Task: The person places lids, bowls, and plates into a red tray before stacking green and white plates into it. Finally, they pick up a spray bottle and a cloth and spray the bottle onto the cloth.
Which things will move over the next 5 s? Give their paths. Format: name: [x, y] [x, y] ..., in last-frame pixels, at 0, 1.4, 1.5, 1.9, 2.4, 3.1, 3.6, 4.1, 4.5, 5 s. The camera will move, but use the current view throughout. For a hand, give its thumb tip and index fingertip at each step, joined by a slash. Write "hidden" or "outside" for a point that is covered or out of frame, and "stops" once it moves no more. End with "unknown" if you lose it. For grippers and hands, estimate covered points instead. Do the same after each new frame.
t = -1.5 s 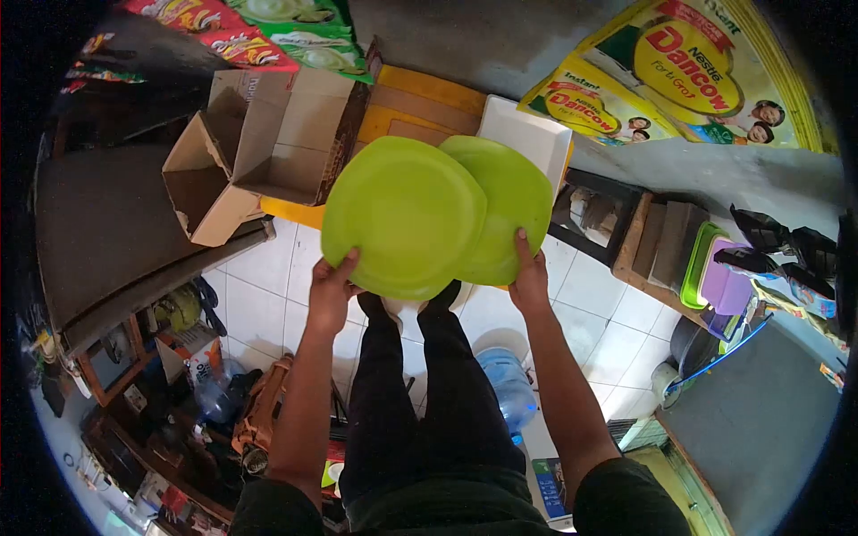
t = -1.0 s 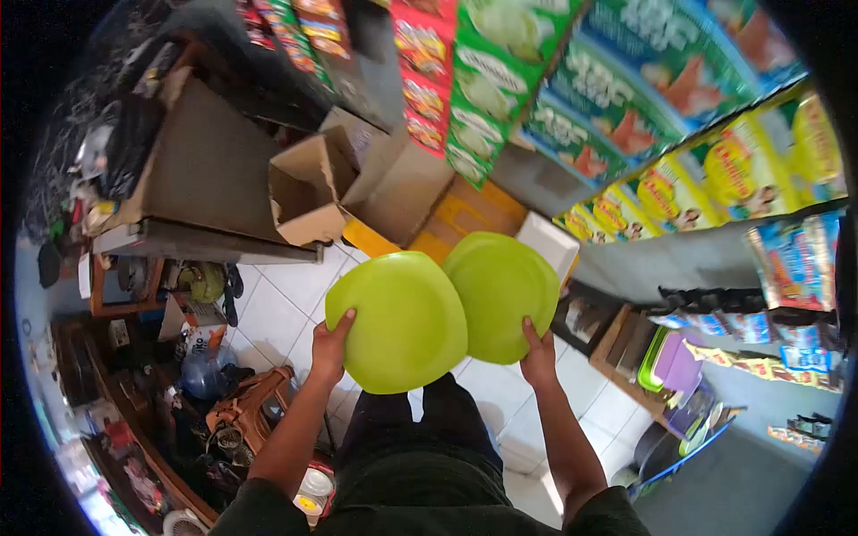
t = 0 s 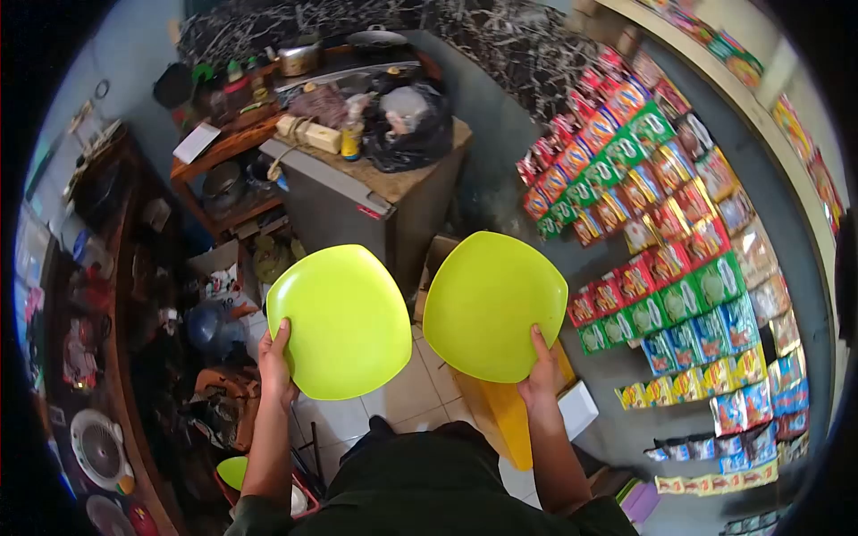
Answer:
green plastic plate: [339, 322] [277, 504] [278, 515] [268, 529] [242, 483] [233, 479] [239, 476] [244, 490] hidden hidden
green plastic plate: [495, 307] [238, 413] [232, 430] [211, 449] [178, 433] [176, 452] [181, 467] [200, 486] [230, 487] [234, 480]
left hand: [286, 321]/[297, 316] outside/[276, 535] outside outside [245, 500]/[244, 501] [229, 466]/[219, 477] [227, 457]/[221, 470] [251, 475]/[251, 480] [254, 472]/[259, 466] [255, 463]/[259, 458]
right hand: [534, 327]/[529, 317] [251, 379]/[247, 376] [241, 394]/[236, 390] [214, 414]/[212, 410] [176, 406]/[180, 407] [176, 426]/[175, 427] [178, 436]/[175, 449] [198, 463]/[207, 478] [226, 465]/[237, 472] [216, 463]/[214, 464]

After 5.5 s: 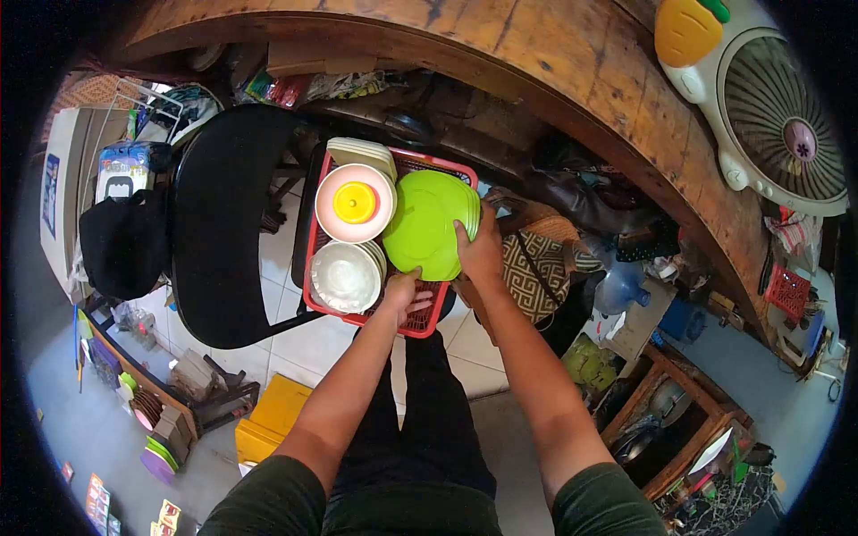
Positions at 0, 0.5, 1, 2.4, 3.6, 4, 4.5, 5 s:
green plastic plate: [430, 225] [435, 223] [432, 224] outside hidden hidden hidden hidden
left hand: [419, 269]/[423, 273] [428, 261]/[432, 265] [426, 264]/[427, 269] outside outside outside outside outside
right hand: [462, 222]/[483, 197] [462, 219]/[481, 192] [463, 227]/[480, 195] outside outside outside outside outside

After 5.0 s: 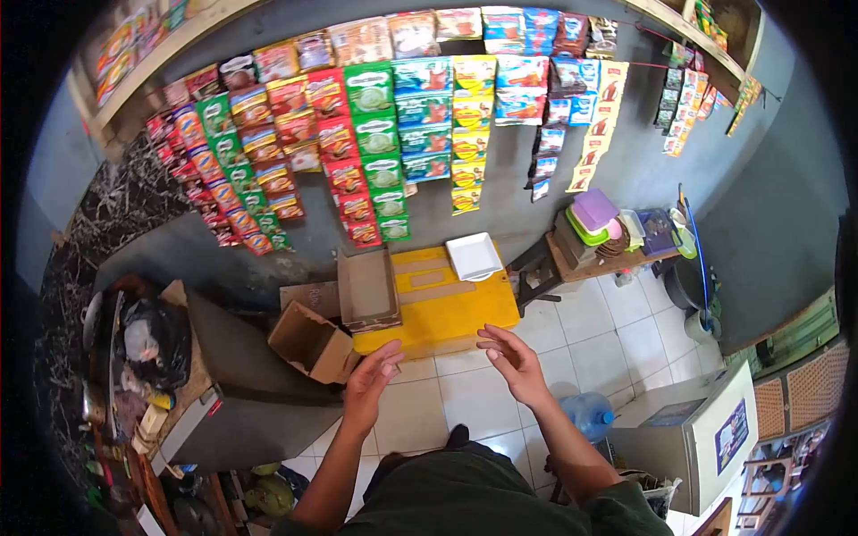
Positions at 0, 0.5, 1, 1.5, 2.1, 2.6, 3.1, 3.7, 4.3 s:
white square plate: [473, 256] [473, 256] [473, 256] [476, 257] [467, 254] [499, 278] [507, 293] [509, 276] [432, 266]
white square plate: hidden hidden hidden hidden [483, 240] [470, 253] [466, 260] [432, 278] [302, 344]
left hand: [388, 366]/[392, 343] [423, 304]/[428, 299] [455, 281]/[452, 290] [460, 280]/[455, 286] [445, 279]/[442, 281] [456, 270]/[450, 276] [448, 268]/[444, 274] [418, 304]/[415, 295] [285, 377]/[286, 372]
right hand: [488, 354]/[487, 328] [491, 307]/[492, 290] [487, 284]/[486, 282] [500, 278]/[499, 280] [498, 282]/[497, 287] [511, 291]/[512, 296] [522, 310]/[522, 315] [531, 280]/[529, 286] [465, 257]/[461, 259]

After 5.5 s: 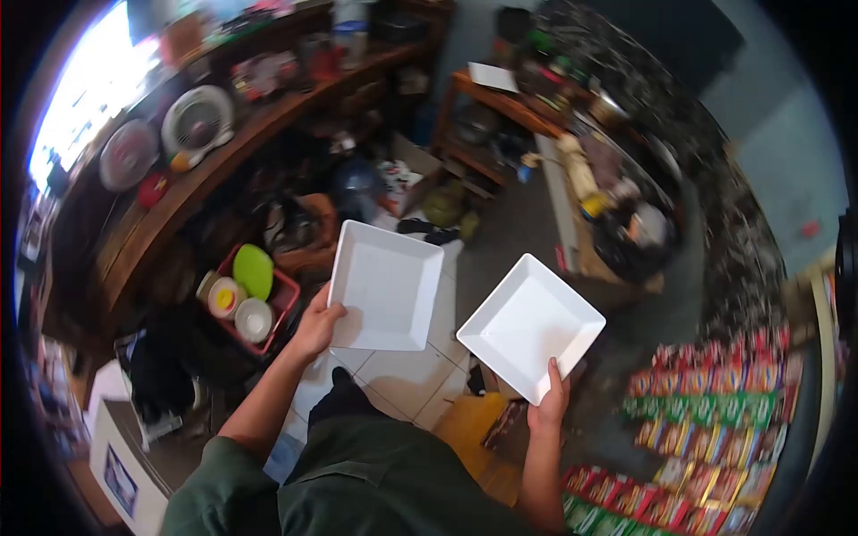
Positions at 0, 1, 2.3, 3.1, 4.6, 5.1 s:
white square plate: [531, 328] [359, 160] [229, 236] [241, 259] [248, 270] [248, 270]
white square plate: [385, 287] [246, 282] [242, 274] [228, 273] hidden hidden
left hand: [342, 311]/[349, 280] [243, 286]/[230, 285] [262, 258]/[244, 258] [267, 284]/[258, 284] [263, 330]/[256, 338] [394, 494]/[395, 500]
right hand: [552, 359]/[555, 346] [383, 159]/[384, 154] [240, 207]/[228, 218] [244, 240]/[243, 251] [242, 320]/[236, 326] [367, 489]/[365, 493]

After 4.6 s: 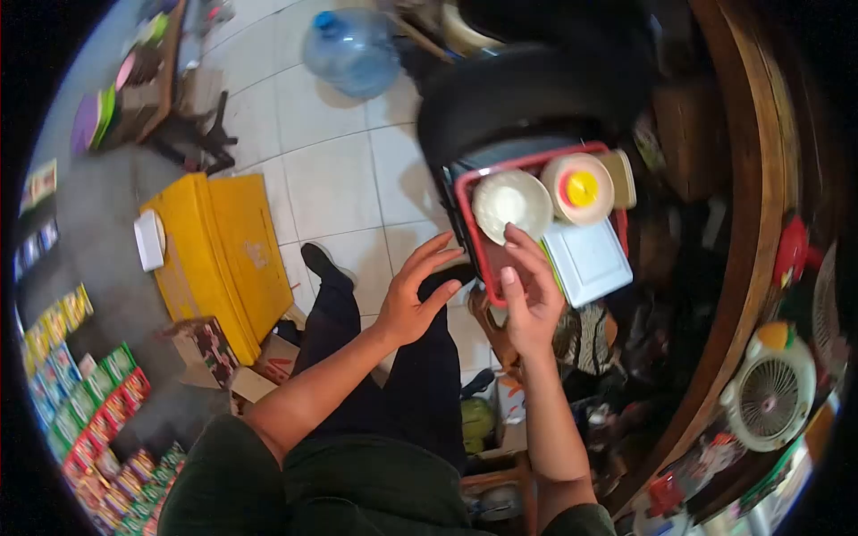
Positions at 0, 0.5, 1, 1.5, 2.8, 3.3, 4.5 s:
white square plate: [149, 240] [149, 240] [148, 242] [143, 233] [158, 204] [213, 204] [609, 300]
white round plate: hidden hidden hidden [134, 243] [143, 274] [155, 244] [528, 300]
left hand: [458, 285]/[461, 252] [166, 255]/[164, 244] [164, 257]/[173, 259] [163, 255]/[171, 254] [151, 299]/[153, 294] [141, 270]/[148, 256] [487, 309]/[519, 286]
right hand: [505, 271]/[507, 246] [165, 247]/[166, 234] [150, 251]/[154, 242] [148, 218]/[164, 212] [159, 187]/[170, 180] [243, 207]/[276, 197] [607, 321]/[586, 305]

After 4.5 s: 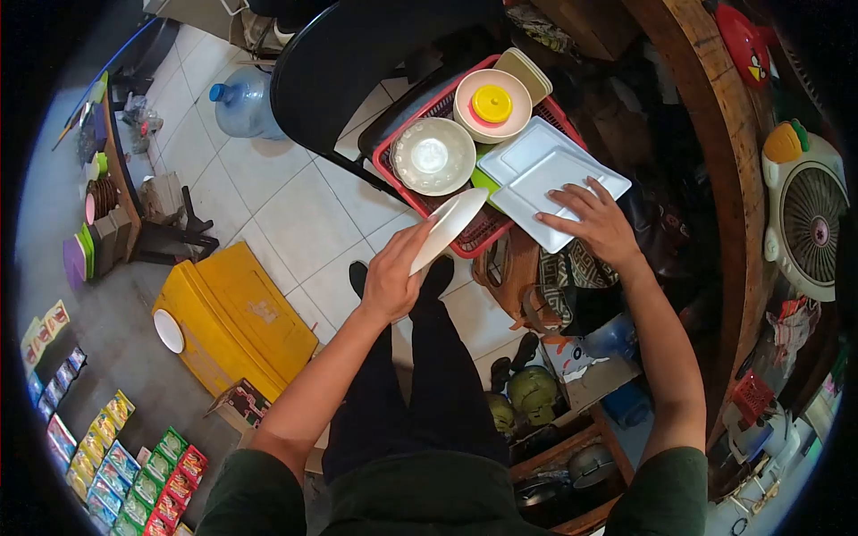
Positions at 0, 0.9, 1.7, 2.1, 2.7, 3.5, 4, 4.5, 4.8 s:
white square plate: [558, 192] [546, 168] [544, 168] [544, 168] [543, 169] [541, 172] [541, 172] [541, 172] hidden
white round plate: [448, 229] [482, 238] [460, 216] [456, 212] [460, 211] [459, 211] [459, 211] [459, 211] hidden
left hand: [421, 259]/[435, 220] [470, 264]/[500, 237] [460, 221]/[471, 210] [461, 215]/[463, 211] [467, 227]/[483, 208] [412, 263]/[425, 233] [321, 316]/[314, 289] [186, 343]/[184, 336] [184, 350]/[198, 348]
right hand: [580, 221]/[541, 212] [569, 204]/[540, 186] [570, 206]/[539, 187] [570, 207]/[539, 187] [571, 211]/[539, 187] [566, 235]/[568, 201] [327, 319]/[296, 307] [177, 336]/[168, 328] [161, 345]/[156, 341]

